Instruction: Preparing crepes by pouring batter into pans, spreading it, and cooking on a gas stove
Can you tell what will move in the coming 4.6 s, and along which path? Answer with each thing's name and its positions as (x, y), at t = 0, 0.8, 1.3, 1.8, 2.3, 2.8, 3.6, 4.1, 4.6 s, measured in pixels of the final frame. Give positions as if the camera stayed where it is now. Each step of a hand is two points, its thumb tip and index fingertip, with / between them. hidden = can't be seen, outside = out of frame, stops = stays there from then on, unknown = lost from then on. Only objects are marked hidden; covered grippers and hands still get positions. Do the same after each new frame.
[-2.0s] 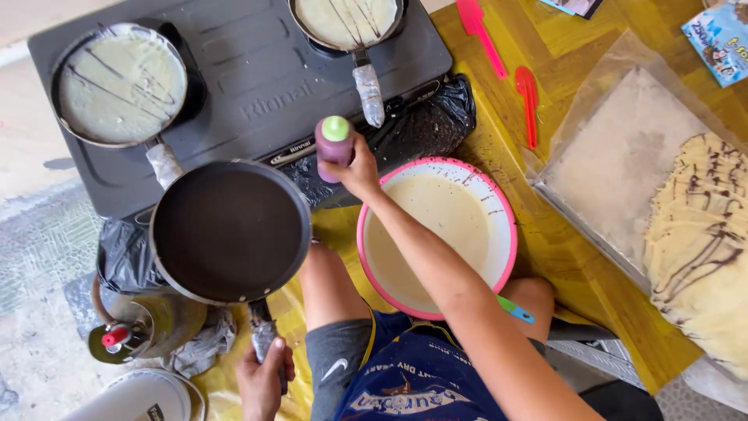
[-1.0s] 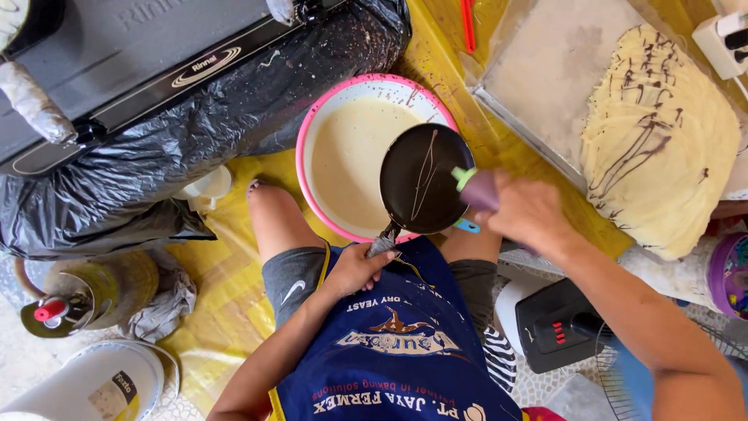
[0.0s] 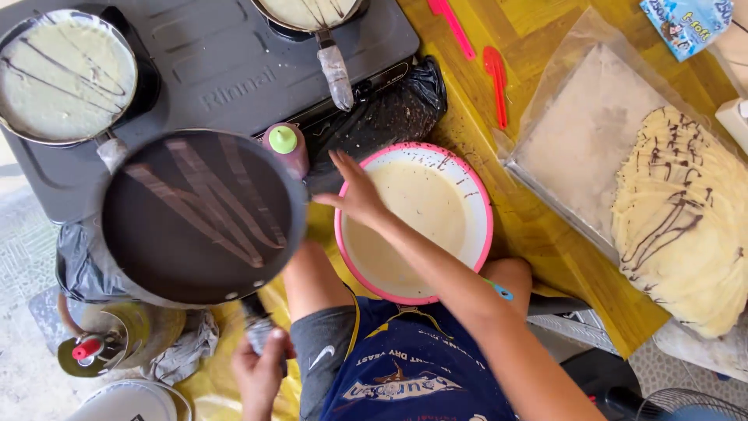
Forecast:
black frying pan with wrapped handle: (201, 216) (455, 265) (439, 241) (427, 219) (496, 264) (524, 263) (513, 273) (486, 245) (409, 192)
ladle with green handle: (498, 289) (506, 250) (468, 230) (474, 210) (480, 228) (521, 228) (460, 265) (456, 281) (474, 291)
left hand: (273, 329)/(279, 338) (360, 278)/(337, 277) (370, 259)/(364, 279) (383, 277)/(389, 290) (413, 263)/(403, 285) (413, 296)/(399, 310) (369, 289)/(350, 293) (374, 278)/(361, 285) (378, 280)/(363, 288)
right hand: (319, 200)/(335, 153) (553, 269)/(550, 259) (524, 277)/(519, 253) (537, 273)/(535, 249) (527, 283)/(531, 258) (555, 288)/(567, 267) (498, 295)/(488, 281) (481, 295)/(469, 284) (371, 95)/(374, 84)

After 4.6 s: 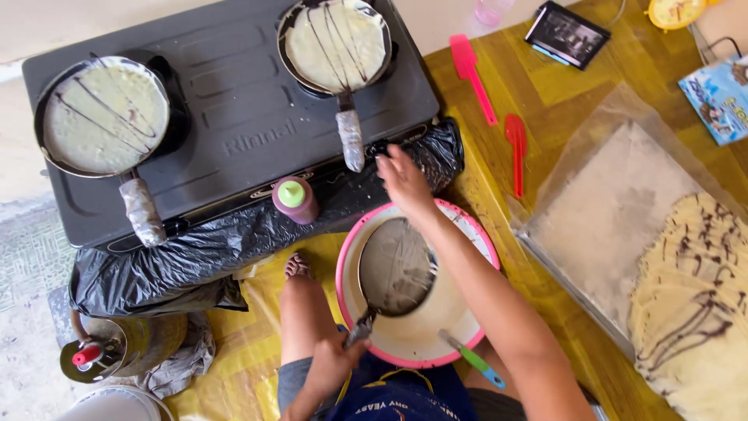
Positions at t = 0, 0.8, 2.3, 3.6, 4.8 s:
black frying pan with wrapped handle: (397, 267) (345, 40) (343, 140) stops
black frying pan with wrapped handle: (335, 44) (555, 214) (455, 173) (448, 312) (265, 231)
squeeze bottle with green cap: (296, 200) (296, 200) (296, 200) (502, 394) hidden
left hand: (366, 335)/(350, 341) (339, 110)/(341, 128) (492, 393)/(480, 322) (405, 397)/(395, 404) (281, 366)/(284, 367)
right hand: (380, 156)/(387, 143) (588, 335)/(555, 301) (497, 337)/(454, 352) (482, 392)/(496, 343) (484, 177)/(498, 158)

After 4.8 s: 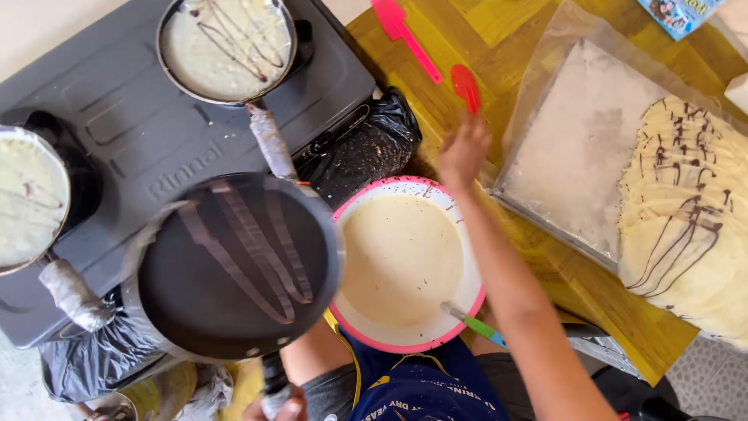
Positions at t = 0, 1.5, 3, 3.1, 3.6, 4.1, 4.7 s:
black frying pan with wrapped handle: (234, 264) (625, 351) (379, 267) (385, 269) (369, 251) (387, 224) (451, 289)
ladle with green handle: (470, 322) hidden (486, 271) (474, 270) (451, 229) (455, 259) (470, 246)
small red spatula: (466, 91) (620, 399) (477, 121) stops
left hand: (290, 397)/(294, 395) (509, 420)/outside (351, 345)/(332, 345) (359, 339)/(348, 346) (355, 327)/(354, 344) (396, 330)/(398, 335) (417, 367)/(400, 378)
right hand: (445, 143)/(454, 118) outside/(605, 411) (568, 333)/(554, 308) (560, 343)/(547, 315) (543, 324)/(528, 302) (558, 367)/(539, 348) (546, 338)/(547, 312)

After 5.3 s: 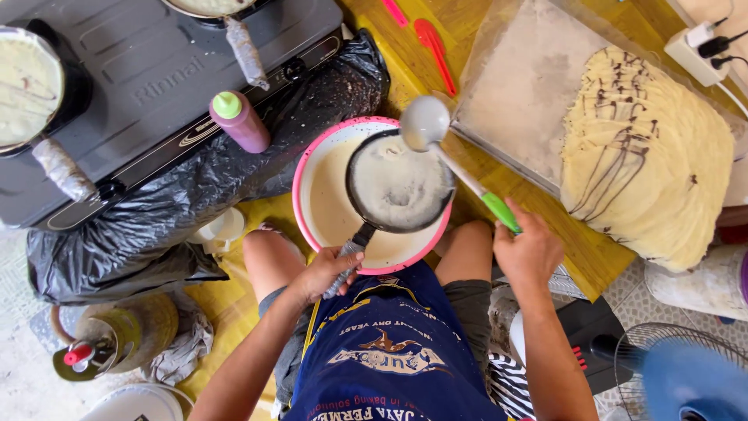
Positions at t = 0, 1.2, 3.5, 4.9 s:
black frying pan with wrapped handle: (400, 181) (361, 180) hidden (30, 101)
black frying pan with wrapped handle: (21, 91) (21, 91) (669, 46) (351, 197)
squeeze bottle with green cap: (240, 122) (240, 122) (240, 122) (401, 223)
ladle with green handle: (458, 171) (416, 248) (451, 250) (451, 250)
left hand: (361, 254)/(356, 267) (322, 249)/(310, 251) unknown
right hand: (498, 223)/(505, 200) (419, 257)/(416, 242) (660, 131)/(698, 96) (390, 237)/(388, 182)

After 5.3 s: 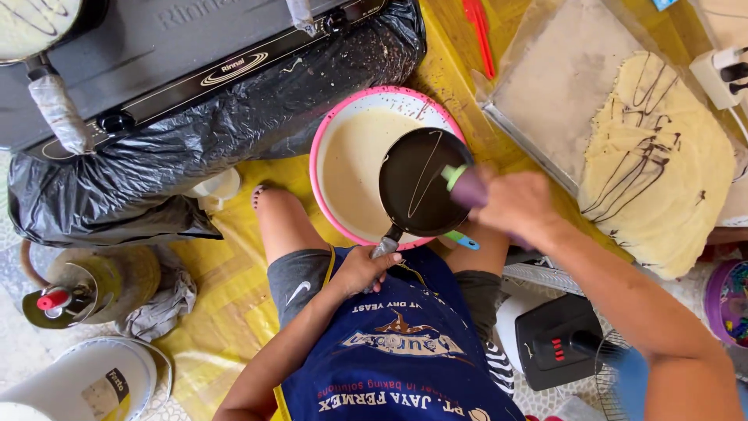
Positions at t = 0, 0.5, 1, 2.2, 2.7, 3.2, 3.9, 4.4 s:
black frying pan with wrapped handle: (428, 181) (368, 133) (46, 204) (375, 146) (366, 130) (412, 126) (432, 160) (408, 153)
squeeze bottle with green cap: (482, 196) (454, 188) (265, 66) stops
ladle with green handle: (460, 240) (460, 240) (460, 240) (460, 183) (457, 135) (448, 171) (501, 162) (451, 213)
left hand: (399, 254)/(388, 267) (348, 234)/(344, 246) (203, 272)/(198, 272) (350, 208)/(334, 225) (343, 200)/(343, 223) (391, 199)/(389, 218) (394, 234)/(384, 245) (350, 212)/(329, 212)
right hand: (471, 231)/(474, 182) (435, 202)/(447, 142) (250, 94)/(280, 43) (508, 224)/(511, 200) (505, 193)/(510, 166) (499, 218)/(501, 192) (524, 215)/(540, 197) (483, 236)/(483, 221)

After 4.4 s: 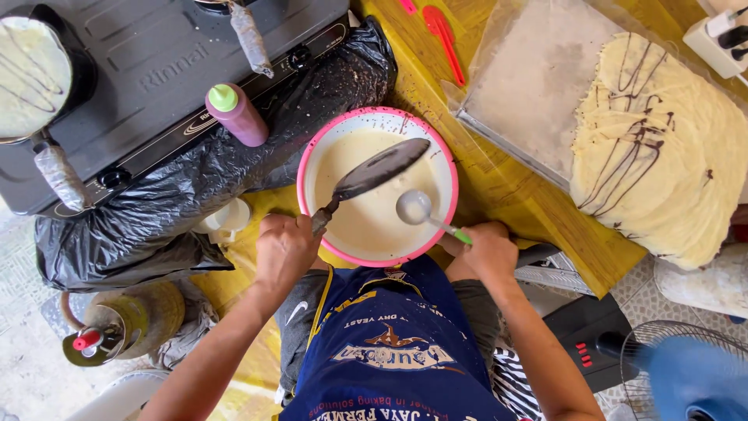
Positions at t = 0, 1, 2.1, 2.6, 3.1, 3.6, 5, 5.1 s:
black frying pan with wrapped handle: (240, 18) (240, 18) (574, 80) (662, 57) outside (84, 172) (397, 183) (383, 176)
black frying pan with wrapped handle: (381, 168) (346, 170) outside outside stops
squeeze bottle with green cap: (236, 113) (236, 113) (236, 113) (236, 113) (236, 113) (236, 113) (474, 217) (444, 206)
ladle with green handle: (435, 221) (447, 238) stops
left hand: (323, 232)/(301, 235) (327, 234)/(314, 243) (209, 28)/(262, 36) (337, 188)/(366, 209) (427, 194)/(420, 175) (202, 282)/(196, 279) (368, 263)/(362, 281) (357, 258)/(350, 277)
right hand: (468, 241)/(468, 225) (299, 71)/(300, 69) (595, 178)/(571, 169) (657, 144)/(693, 109) (554, 101)/(563, 97) (240, 150)/(266, 109) (448, 224)/(462, 183) (427, 226)/(435, 183)

